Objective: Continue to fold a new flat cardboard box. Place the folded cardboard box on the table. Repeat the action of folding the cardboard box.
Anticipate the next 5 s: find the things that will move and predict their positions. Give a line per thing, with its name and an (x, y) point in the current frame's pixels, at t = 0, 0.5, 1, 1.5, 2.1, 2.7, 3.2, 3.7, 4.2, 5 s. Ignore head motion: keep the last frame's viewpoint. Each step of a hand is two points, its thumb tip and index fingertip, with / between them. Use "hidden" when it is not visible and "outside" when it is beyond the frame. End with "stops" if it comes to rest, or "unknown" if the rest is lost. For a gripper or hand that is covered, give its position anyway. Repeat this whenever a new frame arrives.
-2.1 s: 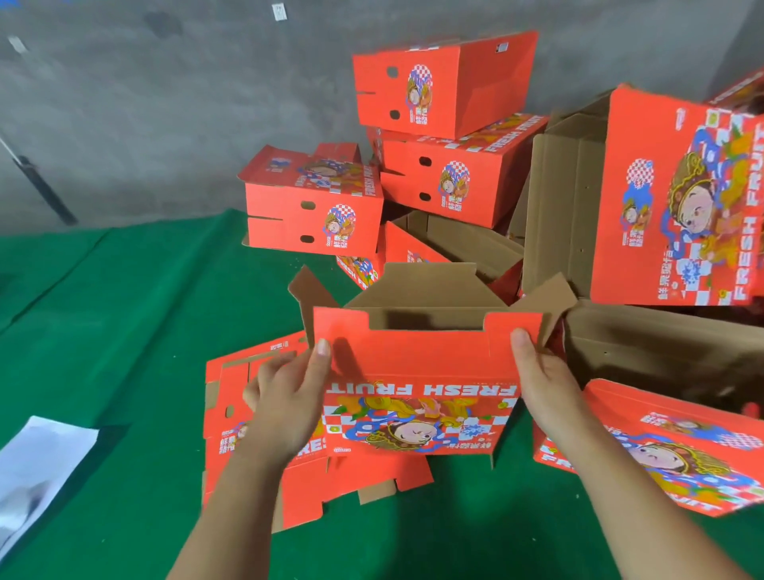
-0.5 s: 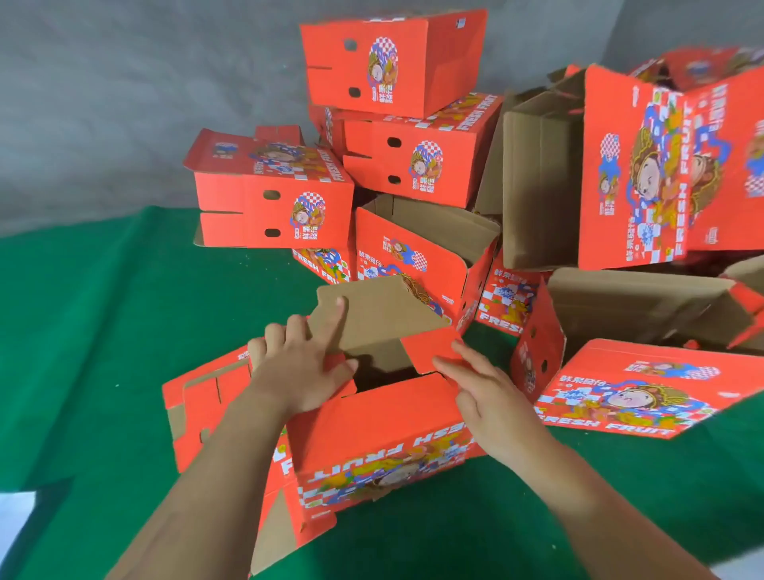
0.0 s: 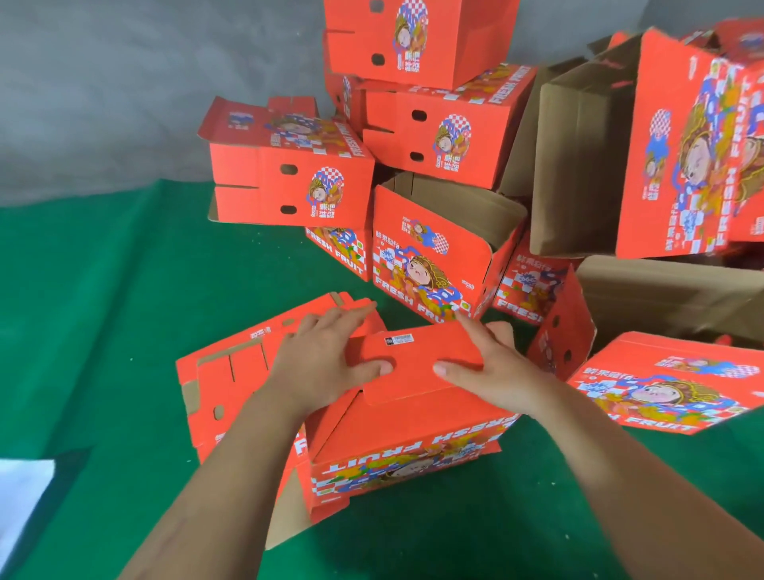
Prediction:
red Fresh Fruit cardboard box: (408, 401) (422, 432) (398, 345) (477, 220) outside (698, 8) stops
red Fresh Fruit cardboard box: (245, 389) (245, 389) (245, 389) (245, 389) (245, 389) (245, 389) (245, 389) (245, 389) (140, 364) outside
left hand: (391, 368)/(373, 312) (307, 361)/(342, 382) (330, 364)/(365, 367) (427, 294)/(385, 281) (660, 64)/(667, 90) (688, 81)/(673, 64) (607, 164)/(610, 151) (309, 416)/(313, 416) (218, 452)/(214, 474) (179, 411)/(191, 424)
right hand: (440, 356)/(457, 310) (485, 329)/(487, 362) (539, 331)/(501, 295) (550, 344)/(600, 235) (737, 107)/outside (722, 88)/(719, 63) (611, 178)/(594, 151) (396, 408)/(392, 384) (385, 385)/(407, 400) (368, 373)/(380, 379)

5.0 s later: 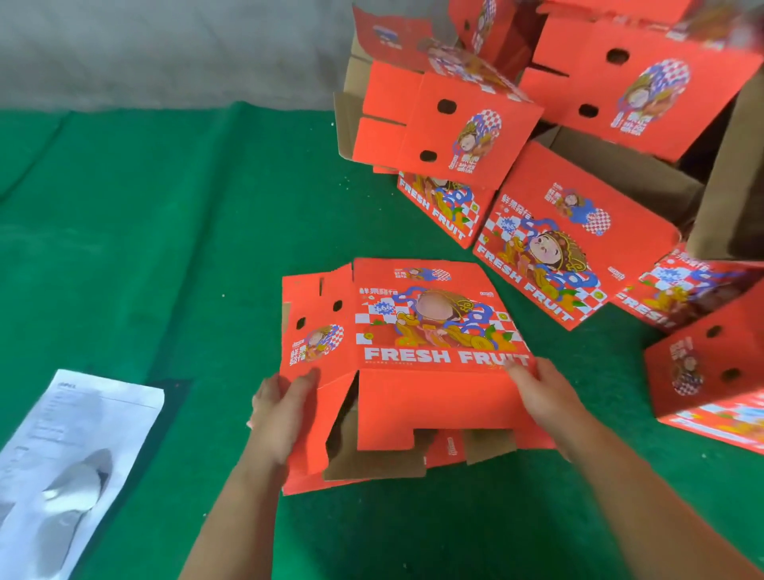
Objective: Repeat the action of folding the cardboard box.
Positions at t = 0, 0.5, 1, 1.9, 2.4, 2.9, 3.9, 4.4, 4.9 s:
red Fresh Fruit cardboard box: (412, 365) (519, 388) (730, 443) outside (678, 313) (705, 277) outside outside (581, 406)
left hand: (314, 367)/(310, 378) (408, 379)/(400, 368) (498, 373)/(474, 405) (621, 373)/(538, 311) (437, 351)/(458, 367) (535, 371)/(475, 362) (651, 325)/(572, 264) (566, 320)/(594, 315) (488, 414)/(459, 406)
right hand: (505, 356)/(510, 363) (576, 353)/(580, 326) (736, 403)/(714, 323) outside (633, 381)/(701, 323) (726, 349)/(712, 322) outside outside (613, 391)/(594, 391)

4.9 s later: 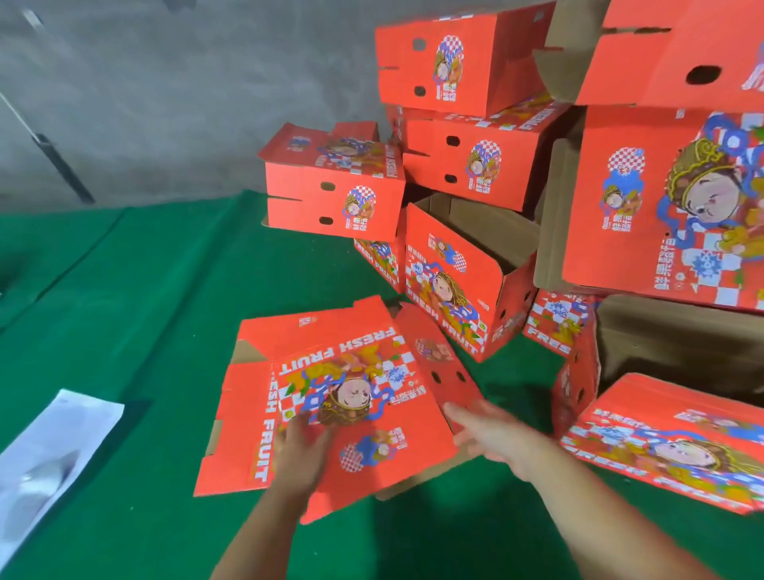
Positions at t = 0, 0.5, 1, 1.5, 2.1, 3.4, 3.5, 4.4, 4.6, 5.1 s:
red Fresh Fruit cardboard box: (364, 401) (367, 394) (353, 347) (344, 338) (349, 333) (378, 332) (382, 333) (381, 341) (377, 355) (381, 373)
left hand: (343, 423)/(330, 419) (319, 409)/(321, 405) (286, 397)/(278, 378) (283, 380)/(274, 358) (295, 336)/(291, 313) (319, 286)/(291, 320) (302, 279)/(293, 318) (357, 286)/(350, 239) (333, 268)/(339, 292) (359, 314)/(338, 287)
right hand: (441, 402)/(451, 409) (456, 411)/(477, 391) (503, 304)/(502, 307) (492, 309)/(501, 295) (444, 277)/(438, 270) (460, 301)/(492, 340) (460, 314)/(494, 316) (433, 347)/(434, 316) (457, 301)/(464, 290) (406, 344)/(452, 308)

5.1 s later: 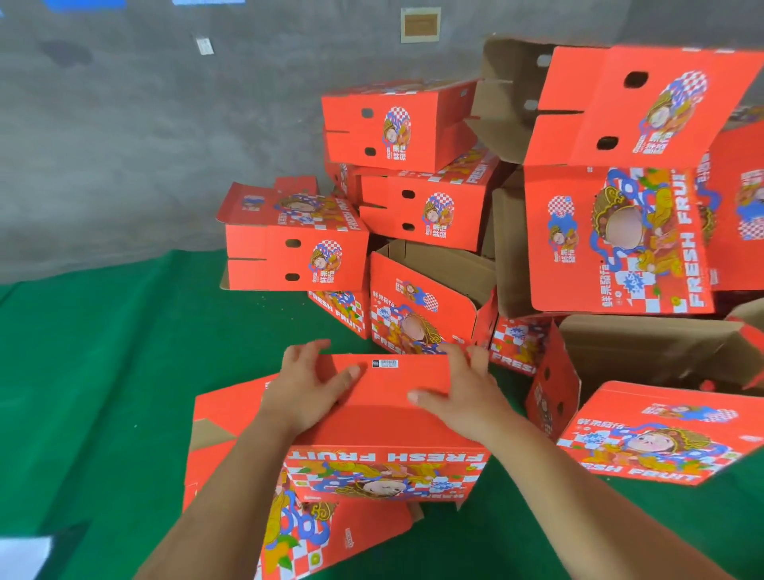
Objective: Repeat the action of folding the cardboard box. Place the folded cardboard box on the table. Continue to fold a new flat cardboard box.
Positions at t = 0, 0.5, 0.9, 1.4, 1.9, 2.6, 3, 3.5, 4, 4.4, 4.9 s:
red Fresh Fruit cardboard box: (388, 425) (395, 370) (410, 294) (707, 257) (698, 240) (663, 303) stops
red Fresh Fruit cardboard box: (292, 514) (292, 514) (292, 514) (292, 514) (292, 514) (292, 514) (292, 514) (178, 463) (179, 476) (162, 517) (180, 526)
left hand: (357, 368)/(325, 343) (285, 414)/(274, 370) (383, 380)/(352, 355) (684, 325)/(675, 280) (688, 325)/(665, 295) (532, 385)/(543, 382) (275, 487)/(269, 477) (211, 528)/(190, 544) (182, 528)/(187, 536) (178, 554)/(172, 564) (253, 533)/(251, 506)
right hand: (410, 390)/(443, 347) (480, 358)/(471, 350) (583, 333)/(584, 276) (709, 336)/outside (750, 331)/outside (561, 396)/(537, 375) (353, 512)/(362, 457) (374, 479)/(394, 492) (407, 477)/(411, 488) (403, 487)/(407, 483) (430, 500)/(433, 496)

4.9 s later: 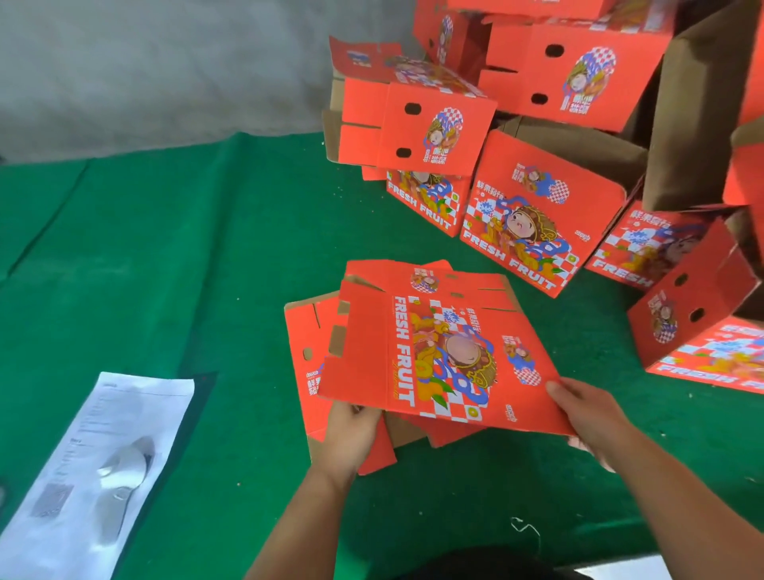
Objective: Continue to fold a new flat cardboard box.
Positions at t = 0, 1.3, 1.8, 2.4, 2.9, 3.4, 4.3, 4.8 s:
red Fresh Fruit cardboard box: (442, 347) (591, 297) (626, 286) (551, 287) (522, 304) (479, 298) (480, 315) (470, 321)
left hand: (391, 389)/(388, 367) (475, 332)/(476, 322) (472, 279)/(448, 261) (439, 312)/(405, 268) (414, 322)/(406, 300) (373, 282)/(314, 248) (381, 254)/(367, 234) (396, 267)/(364, 246)
right hand: (549, 382)/(546, 380) (687, 232)/(671, 220) (748, 209)/(705, 205) (609, 260)/(573, 218) (560, 290)/(569, 220) (608, 251)/(606, 244) (567, 230)/(531, 259) (489, 307)/(522, 256)

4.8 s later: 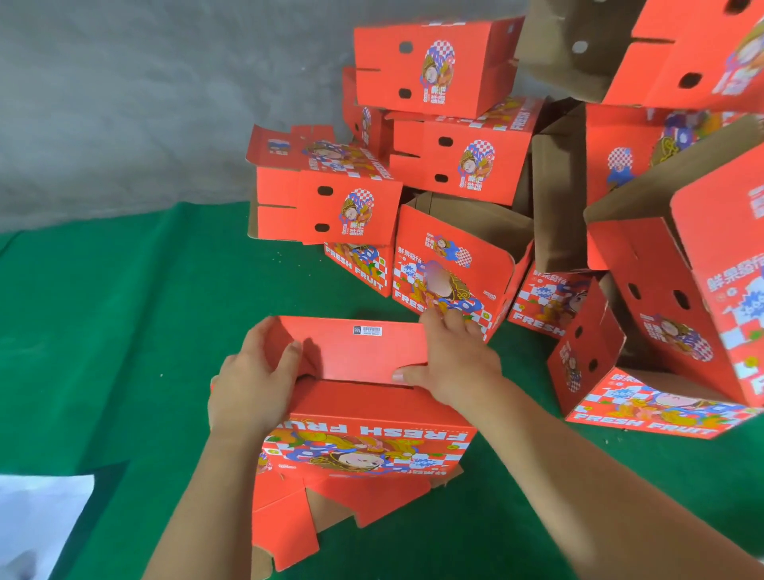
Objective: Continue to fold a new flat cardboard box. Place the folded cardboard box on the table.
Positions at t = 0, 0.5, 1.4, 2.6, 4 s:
red Fresh Fruit cardboard box: (364, 395) (390, 382) (313, 221) (339, 126) (339, 126)
red Fresh Fruit cardboard box: (328, 502) (328, 502) (328, 502) (328, 502) (367, 418)
left hand: (296, 343)/(270, 321) (277, 325)/(299, 333) (378, 298)/(258, 282) (357, 196)/(360, 179) (281, 458)/(281, 466)
right hand: (393, 375)/(423, 323) (477, 304)/(452, 323) (373, 386)/(400, 275) (365, 217)/(343, 179) (445, 416)/(451, 419)

